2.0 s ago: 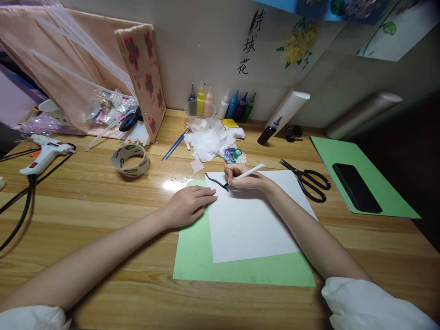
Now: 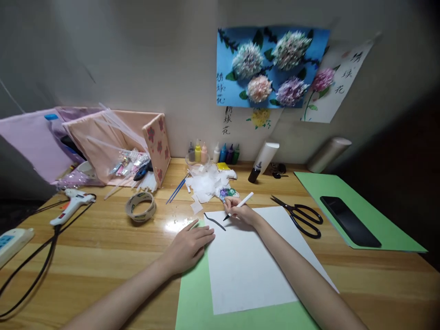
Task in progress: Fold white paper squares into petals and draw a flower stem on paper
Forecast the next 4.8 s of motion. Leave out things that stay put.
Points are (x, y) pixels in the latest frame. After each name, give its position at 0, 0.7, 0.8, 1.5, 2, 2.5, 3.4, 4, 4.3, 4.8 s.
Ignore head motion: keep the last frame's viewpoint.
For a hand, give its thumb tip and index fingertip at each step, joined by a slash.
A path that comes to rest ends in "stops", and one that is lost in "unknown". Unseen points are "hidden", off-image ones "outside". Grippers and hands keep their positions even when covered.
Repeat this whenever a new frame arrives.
white brush pen: (240, 204) (238, 205) (238, 206) (231, 200) (233, 198) (239, 199) (247, 191) (253, 187) stops
white pen cap: (188, 186) (195, 191) (197, 192) (206, 198) (210, 199) (221, 206) (238, 189) (249, 179) stops
plastic packet of white clay: (230, 174) (230, 174) (230, 174) (230, 174) (230, 174) (230, 174) (229, 170) (243, 228) (237, 227) (239, 226)
left hand: (202, 245)/(217, 236) (189, 191)/(193, 192) (190, 191)/(191, 193) (205, 194)/(206, 194) (214, 200)/(213, 200) (218, 205)/(216, 216) (209, 196)/(213, 201) (249, 241)/(248, 215) (244, 238)/(239, 218) (244, 237)/(242, 214)
right hand: (227, 211)/(231, 209) (224, 209)/(227, 209) (222, 211)/(225, 211) (225, 200)/(220, 198) (225, 195)/(221, 198) (225, 203)/(226, 205) (233, 176)/(234, 170) (244, 216)/(244, 239) (240, 225)/(243, 238) (244, 224)/(245, 233)

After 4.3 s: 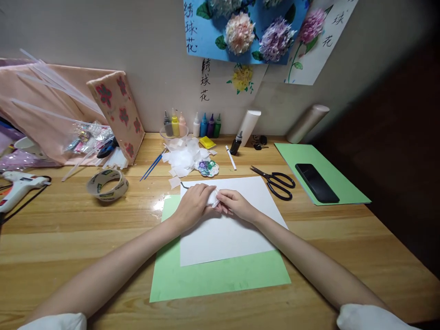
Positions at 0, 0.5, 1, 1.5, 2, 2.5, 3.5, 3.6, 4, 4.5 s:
plastic packet of white clay: (213, 198) (215, 196) (215, 198) (216, 199) (216, 199) (216, 203) (217, 194) (218, 194) (217, 199) (219, 209)
left hand: (219, 207)/(216, 189) (219, 206)/(219, 184) (221, 210)/(220, 185) (222, 212)/(219, 186) (222, 214)/(220, 187) (222, 217)/(220, 190) (217, 207)/(212, 209) (215, 207)/(211, 210) (209, 205)/(206, 213) (222, 215)/(225, 194)
right hand: (216, 195)/(219, 208) (220, 193)/(221, 202) (221, 192)/(222, 202) (222, 197)/(221, 201) (222, 199)/(222, 202) (220, 202)/(224, 207) (219, 206)/(222, 214) (219, 208)/(222, 216) (222, 210)/(230, 217) (221, 203)/(227, 211)

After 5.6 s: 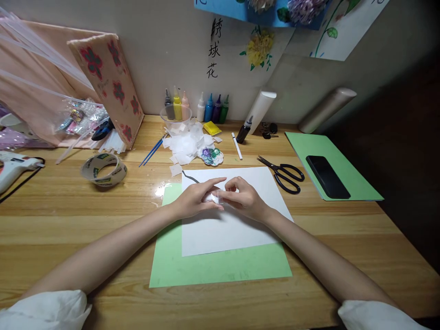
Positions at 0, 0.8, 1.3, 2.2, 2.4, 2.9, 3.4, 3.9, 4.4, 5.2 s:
plastic packet of white clay: (214, 196) (214, 195) (216, 190) (214, 190) (213, 186) (248, 157) (252, 162) stops
small lump of white clay: hidden hidden (229, 184) (237, 178) (262, 153) (272, 143) (218, 179) (214, 183) (214, 181) (213, 179)
left hand: (224, 210)/(225, 179) (224, 205)/(224, 177) (223, 197)/(223, 178) (222, 195)/(223, 180) (218, 191)/(219, 177) (262, 169)/(272, 164) (227, 178)/(228, 182) (219, 181)/(220, 186) (217, 179)/(223, 182) (215, 180)/(220, 181)
right hand: (223, 196)/(214, 196) (218, 198)/(212, 196) (230, 190)/(226, 188) (238, 176)/(238, 175) (265, 153)/(265, 150) (281, 144)/(276, 144) (224, 182)/(217, 173) (221, 181)/(217, 179) (222, 184)/(215, 178) (220, 190)/(210, 181)

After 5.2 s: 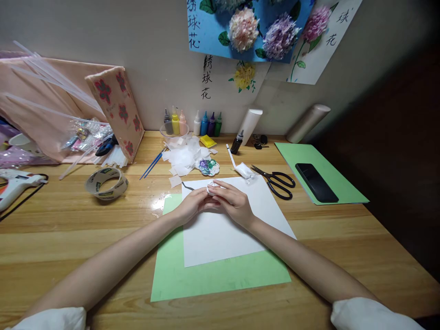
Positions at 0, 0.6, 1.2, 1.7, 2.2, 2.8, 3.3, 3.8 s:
small lump of white clay: (210, 189) (216, 195) (216, 196) (221, 184) (218, 196) (211, 194) (217, 196) hidden
left hand: (212, 190)/(218, 190) (220, 195)/(222, 200) (218, 198)/(225, 202) (216, 190)/(219, 193) (220, 195)/(220, 199) (212, 188)/(217, 193) (218, 194)/(224, 195) (216, 197)/(224, 198)
right hand: (218, 198)/(208, 191) (221, 194)/(222, 190) (218, 199)/(215, 194) (229, 182)/(230, 181) (220, 196)/(217, 192) (217, 199)/(206, 191) (218, 199)/(217, 192) (211, 210)/(204, 188)

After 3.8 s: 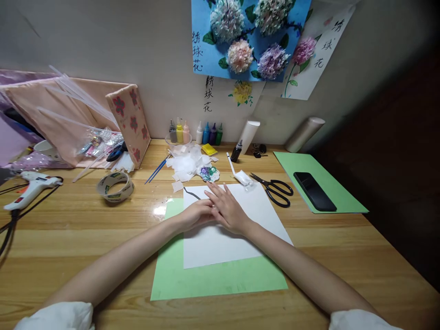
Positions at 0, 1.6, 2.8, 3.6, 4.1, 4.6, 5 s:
small lump of white clay: hidden hidden hidden (197, 197) (200, 199) (203, 201) (206, 202)
left hand: (215, 201)/(222, 203) (210, 191)/(228, 200) (201, 183)/(219, 196) (192, 179)/(196, 191) (221, 195)/(224, 182) (232, 206)/(234, 184) (209, 171)/(216, 168)
right hand: (210, 214)/(204, 192) (201, 226)/(194, 201) (215, 206)/(208, 199) (204, 205)/(197, 200) (230, 185)/(226, 173) (234, 185)/(233, 177) (226, 188)/(222, 175)

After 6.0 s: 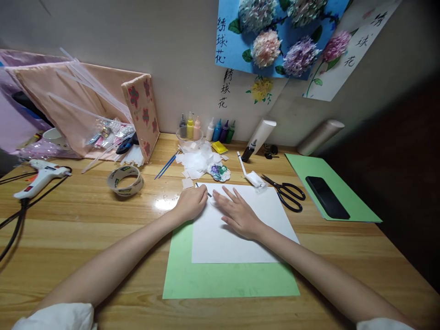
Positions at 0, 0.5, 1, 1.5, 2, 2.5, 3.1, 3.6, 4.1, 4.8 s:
right hand: (218, 219)/(211, 196) (220, 220)/(212, 199) (222, 218)/(217, 195) (220, 225)/(215, 199) (220, 219)/(215, 197) (221, 217)/(212, 200) (219, 220)/(212, 199) (219, 220)/(209, 203) (223, 213)/(214, 202) (228, 211)/(218, 203)

